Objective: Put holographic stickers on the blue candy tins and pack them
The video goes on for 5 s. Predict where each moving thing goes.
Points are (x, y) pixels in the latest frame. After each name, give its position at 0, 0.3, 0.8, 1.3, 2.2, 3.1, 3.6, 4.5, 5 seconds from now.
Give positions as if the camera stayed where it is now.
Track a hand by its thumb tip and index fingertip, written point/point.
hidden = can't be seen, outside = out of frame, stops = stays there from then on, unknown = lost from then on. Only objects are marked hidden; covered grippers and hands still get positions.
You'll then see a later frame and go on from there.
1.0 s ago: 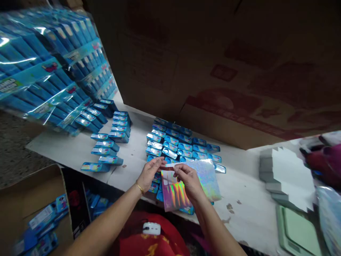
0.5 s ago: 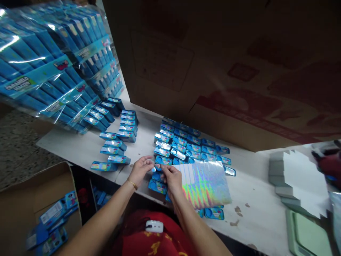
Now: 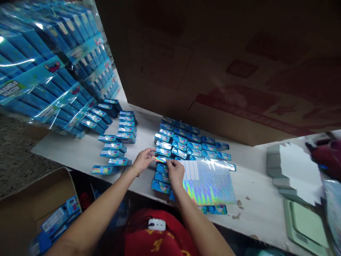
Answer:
holographic sticker strip: hidden hidden hidden hidden (201, 172) (161, 167) (166, 169) stops
left hand: (156, 159)/(157, 151) (157, 158)/(155, 153) (153, 162)/(158, 159) (190, 162)/(191, 161) (193, 181)/(192, 168) (156, 165)/(155, 160) (159, 165)/(160, 160) (206, 173)/(205, 160) (206, 173)/(204, 159)
right hand: (169, 159)/(167, 162) (168, 160)/(167, 162) (169, 170)/(164, 162) (208, 167)/(205, 162) (220, 175)/(217, 177) (170, 170)/(168, 171) (178, 179)/(173, 170) (212, 168)/(211, 160) (226, 179)/(222, 179)

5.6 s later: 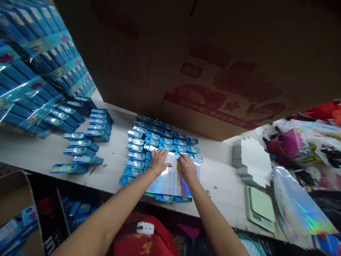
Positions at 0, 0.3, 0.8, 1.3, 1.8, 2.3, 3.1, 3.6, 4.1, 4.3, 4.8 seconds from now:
holographic sticker strip: hidden (180, 171) (139, 174) (128, 172) (131, 172) (132, 172) (132, 172) (132, 172) (132, 172) (132, 172) hidden
holographic sticker strip: hidden hidden hidden hidden hidden hidden (168, 173) (122, 186) (125, 180) (127, 181) hidden
left hand: (172, 165)/(170, 151) (171, 161)/(172, 154) (134, 171)/(134, 166) (122, 169)/(121, 164) (122, 167)/(123, 163) (175, 166)/(176, 154) (160, 169)/(162, 164) (114, 182)/(116, 176) (118, 176)/(120, 171) (120, 176)/(121, 172) (136, 179)/(139, 164)
right hand: (180, 162)/(178, 162) (189, 171)/(188, 173) (146, 174)/(147, 178) (134, 171)/(134, 175) (139, 182)/(135, 172) (184, 160)/(182, 155) (177, 177)/(176, 178) (131, 184)/(131, 188) (131, 180)/(130, 183) (134, 183)/(135, 182) (136, 164)/(137, 154)

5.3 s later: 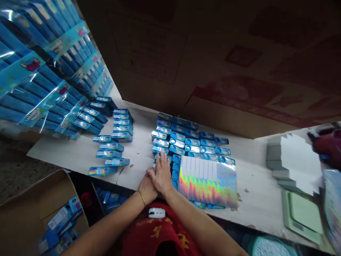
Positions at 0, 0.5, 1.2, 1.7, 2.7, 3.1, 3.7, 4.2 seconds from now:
bunch of four blue candy tins: (159, 162) (155, 162) (139, 158) (134, 159) stops
row of blue candy tins: (162, 129) (162, 129) (162, 129) (161, 132) (142, 125) stops
holographic sticker strip: hidden hidden hidden hidden hidden hidden (214, 150) (187, 138)
left hand: (166, 183)/(172, 172) (162, 181)/(165, 168) (150, 180)/(151, 164) (164, 146)/(163, 132) (205, 167)/(204, 159) (209, 162)/(206, 161) (201, 146)/(204, 146) (183, 137)/(180, 134)
right hand: (150, 169)/(158, 154) (148, 171)/(155, 155) (144, 157)/(145, 146) (164, 130)/(164, 120) (226, 161)/(223, 155) (225, 171)/(218, 165) (223, 148)/(220, 150) (196, 135)/(194, 138)

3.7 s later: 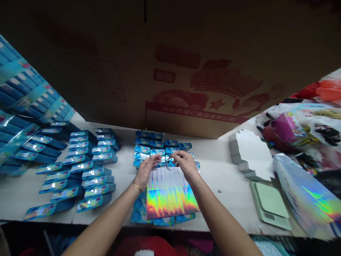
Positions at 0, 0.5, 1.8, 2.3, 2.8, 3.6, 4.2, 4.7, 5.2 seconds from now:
holographic sticker sheet: (170, 192) (170, 192) (170, 192) (172, 191) (178, 190) (172, 191) (172, 191) (174, 190) (178, 189)
holographic sticker strip: (166, 157) (144, 151) (141, 134) hidden hidden hidden hidden hidden hidden
holographic sticker strip: hidden hidden hidden hidden (194, 171) (138, 140) (137, 139) hidden hidden
left hand: (153, 156)/(160, 155) (139, 151)/(139, 148) (132, 137)/(135, 135) (174, 169)/(171, 168) (175, 166)/(174, 164) (133, 139)/(131, 136) (132, 140)/(133, 138) (179, 171)/(177, 168) (180, 168)/(178, 168)
right hand: (172, 154)/(171, 157) (152, 146)/(151, 149) (166, 138)/(161, 134) (189, 172)/(185, 167) (197, 164)/(196, 167) (145, 139)/(144, 142) (143, 144)/(140, 140) (198, 167)/(194, 163) (208, 175)/(204, 176)

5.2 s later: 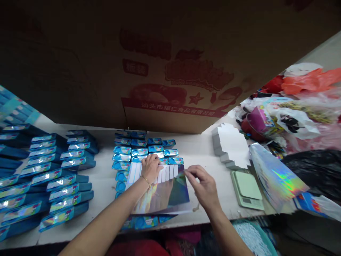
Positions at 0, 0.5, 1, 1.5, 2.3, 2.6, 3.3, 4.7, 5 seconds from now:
holographic sticker sheet: (160, 189) (151, 191) (151, 191) (151, 191) (158, 190) (158, 191) (140, 207) (145, 209) (148, 214)
holographic sticker strip: (180, 178) (137, 159) (115, 150) (116, 150) hidden hidden hidden hidden hidden
holographic sticker strip: hidden hidden hidden hidden hidden (186, 185) (122, 167) hidden hidden
left hand: (163, 167)/(161, 167) (131, 161)/(131, 156) (111, 149)/(110, 144) (110, 152)/(112, 148) (167, 170)/(165, 168) (168, 171)/(166, 169) (112, 167)/(116, 164) (112, 201)/(115, 190) (121, 207)/(118, 187)
right hand: (185, 173)/(183, 173) (144, 157)/(145, 158) (121, 148)/(120, 151) (121, 155)/(118, 151) (184, 176)/(180, 170) (193, 180)/(189, 180) (130, 168)/(132, 171) (184, 192)/(184, 187) (180, 204)/(181, 204)

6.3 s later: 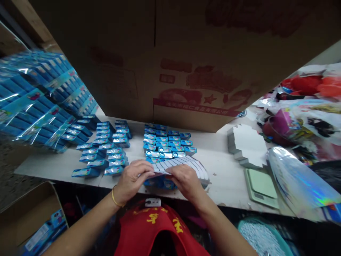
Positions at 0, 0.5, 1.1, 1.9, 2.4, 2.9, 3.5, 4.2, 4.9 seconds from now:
holographic sticker sheet: (176, 171) (174, 171) (182, 178) (170, 171) (170, 174) (171, 172) (171, 172) (173, 175) (178, 175)
holographic sticker strip: hidden hidden hidden hidden (148, 156) (144, 144) (145, 145) (148, 146) (148, 146)
left hand: (153, 173)/(156, 173) (144, 152)/(146, 155) (158, 156)/(159, 160) (149, 154)/(151, 156) (147, 156)/(149, 157) (141, 144)/(140, 142) (143, 145)/(143, 143) (152, 155)/(154, 150) (162, 149)/(162, 146)
right hand: (167, 174)/(162, 170) (199, 165)/(201, 172) (196, 151)/(196, 155) (150, 155)/(148, 151) (151, 152)/(149, 154) (149, 144)/(149, 147) (150, 146)/(150, 145) (157, 155)/(155, 151) (168, 149)/(168, 152)

